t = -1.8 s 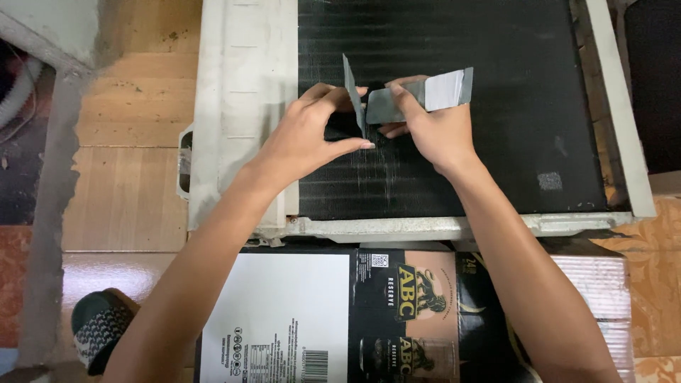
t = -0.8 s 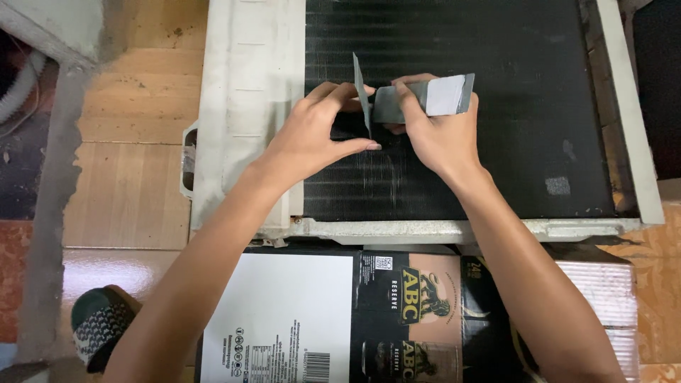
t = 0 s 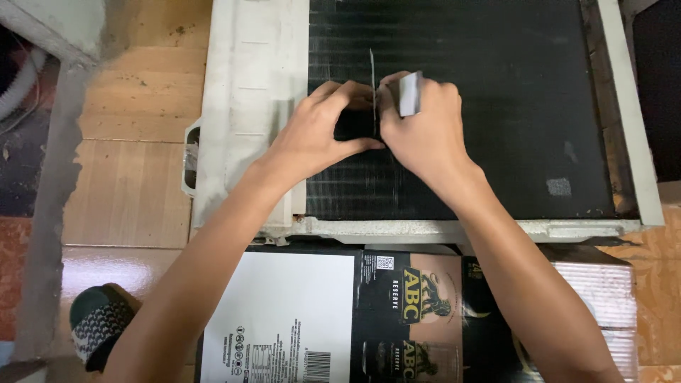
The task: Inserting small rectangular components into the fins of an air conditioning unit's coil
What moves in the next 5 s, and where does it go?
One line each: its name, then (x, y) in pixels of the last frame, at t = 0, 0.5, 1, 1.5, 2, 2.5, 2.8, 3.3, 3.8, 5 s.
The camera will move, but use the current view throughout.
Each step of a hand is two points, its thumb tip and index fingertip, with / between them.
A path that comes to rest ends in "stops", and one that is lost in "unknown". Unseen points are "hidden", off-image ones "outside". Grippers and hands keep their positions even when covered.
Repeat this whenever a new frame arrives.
grey metal strip with white tape: (402, 96) (433, 101) (451, 117) (450, 140) (436, 140) (416, 128) (403, 127) (397, 129) (408, 131) (393, 134)
left hand: (377, 147)/(368, 99) (378, 148)/(367, 101) (382, 149)/(377, 79) (382, 126)/(377, 69) (381, 129)/(377, 70) (383, 130)/(379, 68) (381, 127)/(376, 69) (378, 124)/(373, 68) stops
right hand: (385, 91)/(381, 89) (410, 85)/(404, 83) (427, 100)/(425, 93) (418, 147)/(424, 130) (404, 149)/(407, 133) (392, 139)/(398, 123) (387, 135)/(388, 124) (383, 136)/(387, 131) (390, 134)/(393, 130) (376, 140)/(383, 132)

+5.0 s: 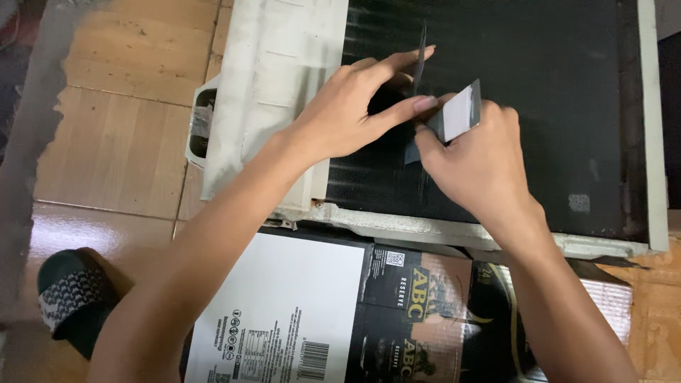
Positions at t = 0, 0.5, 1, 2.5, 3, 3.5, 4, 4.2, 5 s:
grey metal strip with white tape: (443, 122) (446, 118) (479, 109) (478, 132) (466, 123) (447, 123) (452, 126) (451, 120) (467, 118)
left hand: (426, 108)/(427, 46) (424, 107)/(423, 47) (424, 105)/(421, 45) (428, 112)/(429, 55) (427, 116)/(429, 56) (427, 113)/(426, 55) (424, 113)/(421, 59) (426, 112)/(423, 57) (427, 118)/(423, 72)
right hand: (424, 126)/(430, 118) (428, 123)/(431, 115) (445, 110)/(443, 101) (446, 133)/(446, 122) (437, 125)/(438, 117) (429, 124)/(434, 112) (428, 123)/(430, 121) (428, 117)/(432, 116) (441, 120)/(437, 109)

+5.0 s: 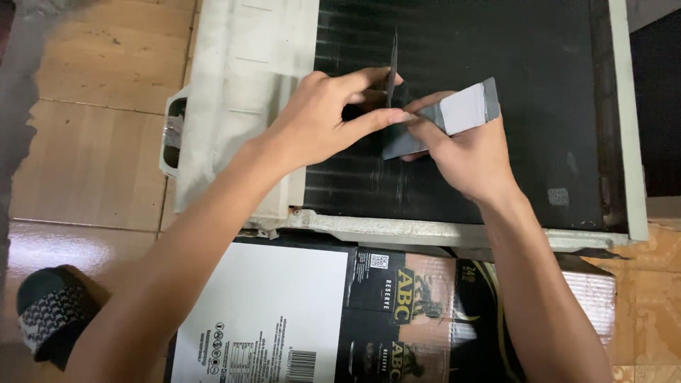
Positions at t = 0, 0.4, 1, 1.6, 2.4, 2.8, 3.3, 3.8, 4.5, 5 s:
thin grey metal plate: (392, 71) (392, 84) (390, 83) (391, 87) (387, 83) (391, 82) (392, 76) stops
grey metal strip with white tape: (441, 119) (459, 117) (442, 111) (426, 103) (453, 112) (464, 109) (461, 113) (451, 110) (431, 89) (443, 99)
left hand: (399, 121)/(394, 75) (388, 148)/(402, 64) (382, 148)/(404, 65) (385, 145)/(388, 84) (384, 141)/(388, 86) (386, 139)/(393, 77) (387, 131)/(391, 70) (385, 135)/(395, 61) (385, 133)/(391, 65) (388, 128)/(383, 76)
right hand: (415, 122)/(411, 111) (428, 111)/(424, 109) (415, 113)/(412, 108) (410, 106)/(410, 104) (423, 110)/(421, 104) (437, 101)/(431, 99) (433, 103)/(427, 101) (421, 105)/(417, 99) (412, 92)/(409, 88) (415, 98)/(413, 94)

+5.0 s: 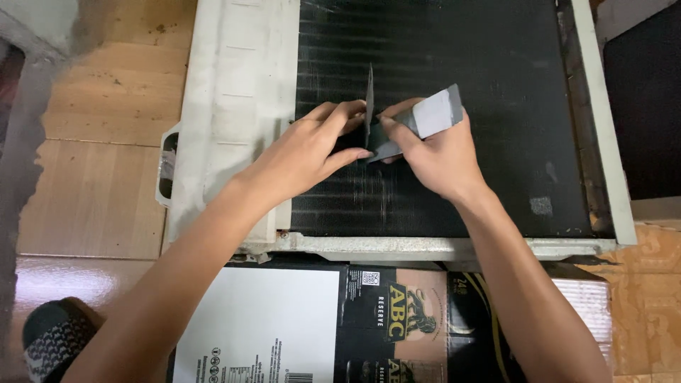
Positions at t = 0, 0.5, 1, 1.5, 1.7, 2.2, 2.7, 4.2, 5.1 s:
grey metal strip with white tape: (414, 123) (419, 119) (411, 115) (413, 113) (432, 114) (420, 111) (418, 110) (424, 111) (422, 104)
right hand: (388, 124)/(386, 120) (394, 117)/(390, 116) (390, 114)/(382, 115) (385, 114)/(381, 111) (407, 111)/(403, 106) (397, 109)/(395, 106) (392, 108)/(388, 106) (399, 107)/(394, 105) (395, 94)/(394, 91)

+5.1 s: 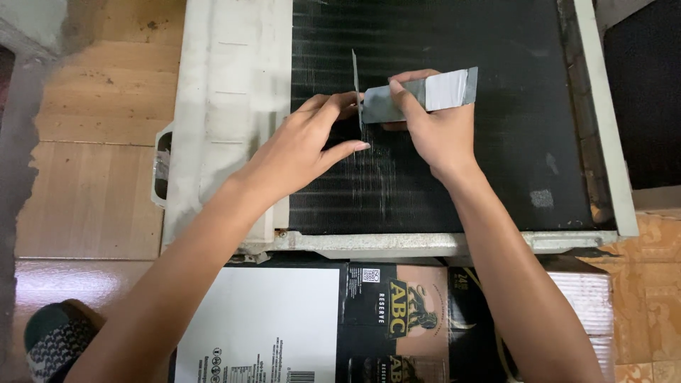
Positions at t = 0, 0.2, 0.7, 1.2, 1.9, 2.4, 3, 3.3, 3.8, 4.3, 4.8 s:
thin grey metal plate: (358, 93) (357, 92) (364, 93) (359, 92) (356, 93) (356, 91) (356, 90) (366, 93) (361, 92) (363, 99) (362, 106)
grey metal strip with white tape: (420, 96) (421, 96) (397, 87) (393, 84) (417, 97) (412, 94) (405, 92) (404, 88) (420, 102) (423, 109) (421, 112)
left hand: (364, 146)/(351, 96) (364, 146)/(351, 98) (361, 147)/(355, 97) (361, 147)/(349, 96) (364, 147)/(352, 100) (362, 148)/(352, 98) (361, 148)/(352, 99) (364, 149)/(358, 87) (364, 147)/(355, 96) (366, 154)/(360, 96) (364, 162)/(363, 103)
right hand: (393, 86)/(391, 83) (393, 88)/(392, 84) (379, 83)/(378, 77) (379, 82)/(375, 80) (395, 98)/(389, 93) (388, 97)/(381, 93) (387, 95)/(381, 98) (385, 96)/(383, 97) (396, 102)/(389, 99) (391, 107)/(391, 101) (391, 115)/(389, 108)

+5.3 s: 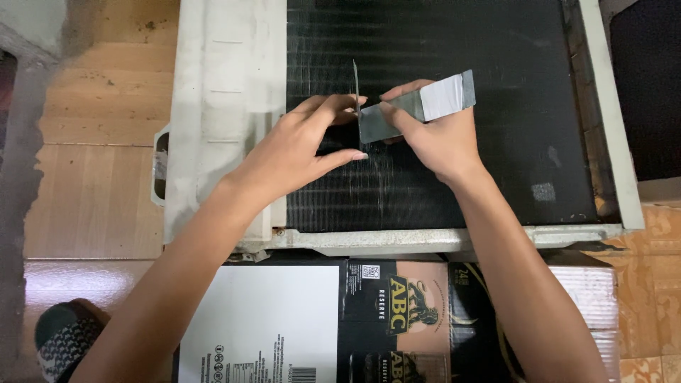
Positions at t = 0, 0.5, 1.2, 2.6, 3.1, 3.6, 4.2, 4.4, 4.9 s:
thin grey metal plate: (358, 101) (356, 102) (360, 103) (360, 113) (356, 112) (357, 113) stops
grey metal strip with white tape: (417, 107) (416, 108) (404, 99) (421, 118) stops
left hand: (360, 157)/(355, 100) (361, 157)/(352, 101) (361, 158)/(353, 105) (364, 167)/(355, 120) stops
right hand: (386, 109)/(387, 99) (387, 112)/(385, 105) (381, 106)/(380, 105) (391, 119)/(388, 113) (386, 120)/(385, 115) (386, 118)/(387, 108) stops

